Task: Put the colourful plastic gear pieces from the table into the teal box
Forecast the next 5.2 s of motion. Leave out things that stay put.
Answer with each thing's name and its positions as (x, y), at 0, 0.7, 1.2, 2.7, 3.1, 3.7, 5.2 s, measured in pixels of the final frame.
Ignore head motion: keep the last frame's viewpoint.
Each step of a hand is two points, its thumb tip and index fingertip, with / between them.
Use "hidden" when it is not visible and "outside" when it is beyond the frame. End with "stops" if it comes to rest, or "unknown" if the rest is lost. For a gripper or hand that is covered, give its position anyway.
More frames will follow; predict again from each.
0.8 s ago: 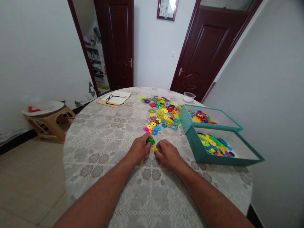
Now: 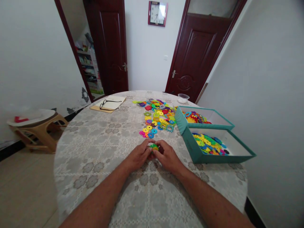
green and yellow gear pieces: (154, 147) (203, 131) hidden hidden hidden hidden hidden
bunch of yellow and blue gears: (148, 130) (148, 130) (148, 130) (148, 130) (150, 141) (156, 170) (156, 171)
left hand: (153, 148)/(156, 143) (144, 142)/(146, 140) (145, 144)/(146, 134) (156, 121)/(154, 118) (154, 128)/(150, 125) (155, 152)/(154, 145) (155, 178)/(156, 164)
right hand: (155, 151)/(153, 147) (204, 131)/(202, 126) (158, 150)/(155, 147) (159, 150)/(157, 148) (160, 148)/(158, 146) (167, 147)/(164, 144) (167, 160)/(165, 157)

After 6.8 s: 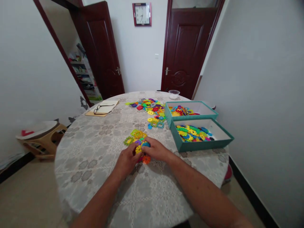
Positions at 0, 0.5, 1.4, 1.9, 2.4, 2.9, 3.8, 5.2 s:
pink gear pieces: (140, 160) (140, 160) (140, 160) (138, 158) (134, 159) (133, 159) (129, 161) (141, 159)
bunch of blue and orange gears: hidden hidden (158, 154) (158, 151) (153, 149) (153, 149) (147, 157) (148, 155)
left hand: (142, 152)/(142, 149) (143, 152)/(142, 137) (122, 159)/(128, 152) (139, 162)/(139, 153) (133, 160)/(134, 158) (131, 160)/(131, 159) (133, 159)/(131, 160) (139, 162)/(143, 155)
right hand: (144, 149)/(144, 147) (144, 148)/(144, 149) (186, 122)/(184, 119) (158, 155)/(157, 150) (154, 151)/(154, 148) (156, 153)/(155, 149) (149, 162)/(141, 155) (149, 157)/(147, 156)

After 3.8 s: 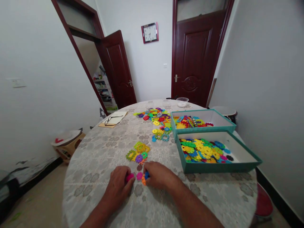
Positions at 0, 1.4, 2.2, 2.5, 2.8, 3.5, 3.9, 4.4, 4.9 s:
pink gear pieces: (130, 177) (144, 177) (141, 172) (139, 166) (138, 160) (145, 166) (147, 163) (199, 136) hidden
bunch of blue and orange gears: (146, 176) (148, 174) (154, 166) (153, 167) (146, 164) (146, 172) (147, 169) hidden hidden
left hand: (133, 178)/(131, 179) (139, 182)/(143, 173) (137, 178)/(139, 174) (133, 169)/(138, 168) (130, 167)/(134, 160) (139, 172)/(144, 161) (132, 168)/(133, 155) (126, 165)/(129, 158) (137, 166)/(137, 157)
right hand: (149, 182)/(141, 173) (149, 177)/(147, 176) (154, 168)/(151, 165) (153, 170)/(151, 167) (141, 163)/(142, 159) (146, 154)/(138, 162) (140, 158)/(142, 160) (190, 137)/(191, 133) (173, 142)/(170, 139)

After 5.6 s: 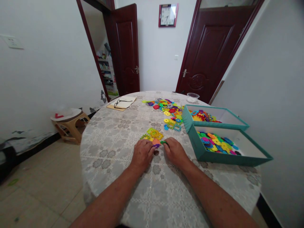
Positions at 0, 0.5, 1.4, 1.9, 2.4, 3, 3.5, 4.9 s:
purple round gear: (156, 146) (162, 143) hidden hidden hidden hidden hidden hidden
orange square toothed piece: (156, 141) (156, 141) (162, 147) (161, 147) (158, 146) (153, 154) (155, 146) (213, 115)
bunch of yellow toothed frames: (146, 137) (148, 140) (155, 146) (153, 146) (150, 143) (149, 143) (151, 146) (210, 116)
left hand: (155, 148)/(155, 147) (152, 145)/(152, 143) (155, 153)/(155, 151) (157, 150)/(156, 148) (154, 143)/(155, 144) (152, 142)/(152, 139) (152, 140)/(156, 140) (147, 142)/(149, 140)
right hand: (165, 144)/(163, 146) (163, 145)/(159, 144) (163, 151)/(165, 147) (160, 148)/(161, 147) (159, 152)/(158, 142) (155, 162)/(149, 147) (157, 154)/(156, 142) (213, 115)/(218, 112)

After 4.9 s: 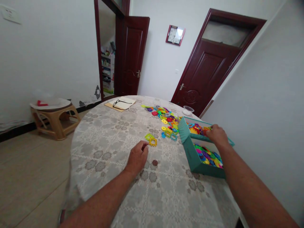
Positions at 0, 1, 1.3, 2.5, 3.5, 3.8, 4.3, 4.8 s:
lime and yellow toothed frames: (152, 139) (150, 139) (149, 147) (207, 123) hidden hidden hidden hidden
left hand: (147, 147)/(149, 145) (145, 144)/(145, 141) (148, 146)/(147, 141) (154, 155)/(154, 157) (172, 123)/(172, 118) (175, 117)/(175, 115) (177, 120)/(176, 117) (178, 120)/(175, 117)
right hand: (208, 131)/(212, 128) (149, 143)/(151, 140) (149, 154)/(150, 146) (206, 122)/(208, 121) (158, 150)/(157, 145) (154, 152)/(156, 145) stops

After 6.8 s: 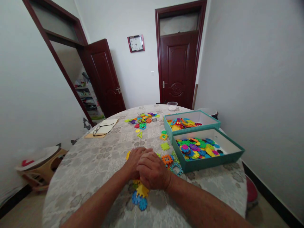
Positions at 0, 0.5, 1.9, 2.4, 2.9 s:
heap of colourful gear pieces: (154, 168) (156, 161) (151, 164) (149, 165) (142, 168)
left hand: (148, 162)/(151, 153) (164, 141)/(164, 132) (178, 180)/(179, 158) (168, 179)/(168, 164) (158, 171)/(156, 158)
right hand: (140, 173)/(138, 172) (140, 193)/(144, 188) outside unknown

